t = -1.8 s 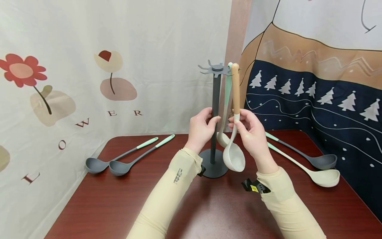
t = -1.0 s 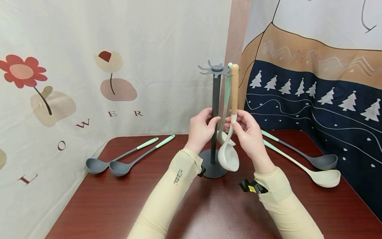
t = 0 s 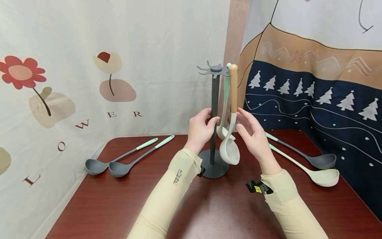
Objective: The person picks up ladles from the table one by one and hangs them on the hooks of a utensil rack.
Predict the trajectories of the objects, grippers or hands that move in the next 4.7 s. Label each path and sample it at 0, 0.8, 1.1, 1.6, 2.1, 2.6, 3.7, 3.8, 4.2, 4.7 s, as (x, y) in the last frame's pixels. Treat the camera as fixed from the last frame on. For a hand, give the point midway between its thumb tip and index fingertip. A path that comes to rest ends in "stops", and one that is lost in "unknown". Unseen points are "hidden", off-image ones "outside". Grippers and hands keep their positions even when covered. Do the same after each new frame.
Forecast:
right hand: (233, 117) (242, 130) (246, 134) (252, 137) (258, 139) (262, 140) (269, 144) (269, 144) (269, 146) (269, 147)

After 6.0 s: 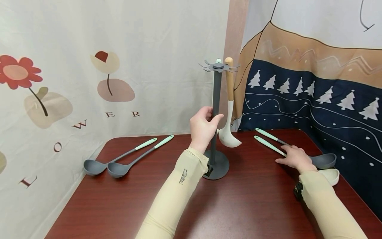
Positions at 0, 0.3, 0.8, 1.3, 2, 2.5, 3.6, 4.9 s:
cream ladle with mint handle: (284, 155) (284, 155) (292, 160) (293, 161) (288, 157) (283, 153) (273, 142) (267, 130)
right hand: (275, 156) (277, 156) (281, 159) (283, 159) (278, 154) (274, 150) (267, 142) (261, 129)

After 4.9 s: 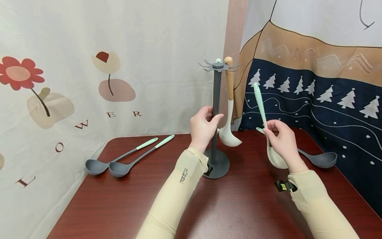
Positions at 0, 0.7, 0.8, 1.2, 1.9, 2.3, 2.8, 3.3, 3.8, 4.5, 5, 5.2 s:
cream ladle with mint handle: (266, 129) (265, 119) (265, 118) (263, 116) (257, 114) (252, 114) (247, 114) (242, 114) (237, 116) (234, 116) stops
right hand: (261, 128) (260, 120) (260, 119) (256, 116) (250, 114) (245, 115) (240, 115) (236, 116) (230, 118) (229, 118) (235, 117) (238, 118)

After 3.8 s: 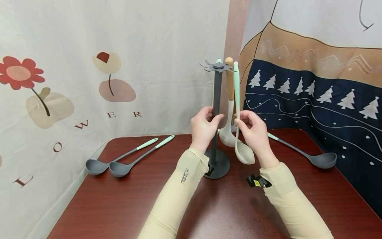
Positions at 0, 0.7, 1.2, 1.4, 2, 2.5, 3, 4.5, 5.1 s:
right hand: (231, 118) (230, 118) (236, 117) (238, 118) (244, 126) (247, 133) (251, 138) (267, 143) (276, 144)

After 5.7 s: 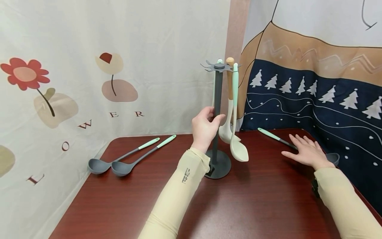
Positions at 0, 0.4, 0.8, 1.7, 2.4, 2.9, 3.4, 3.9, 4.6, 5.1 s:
gray ladle with mint handle: (298, 149) (298, 149) (298, 149) (297, 149) (296, 149) (296, 149) (292, 146) (288, 144) (281, 141) (274, 134)
right hand: (282, 144) (283, 146) (288, 148) (293, 151) unknown

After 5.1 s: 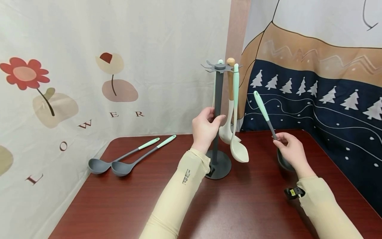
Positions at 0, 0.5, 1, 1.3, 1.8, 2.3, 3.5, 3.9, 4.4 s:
gray ladle with mint handle: (274, 135) (269, 129) (265, 124) (260, 123) (250, 123) (245, 125) (231, 126) stops
right hand: (270, 140) (264, 136) (259, 133) (254, 133) (243, 135) (239, 138) (228, 134) (237, 112) (239, 78)

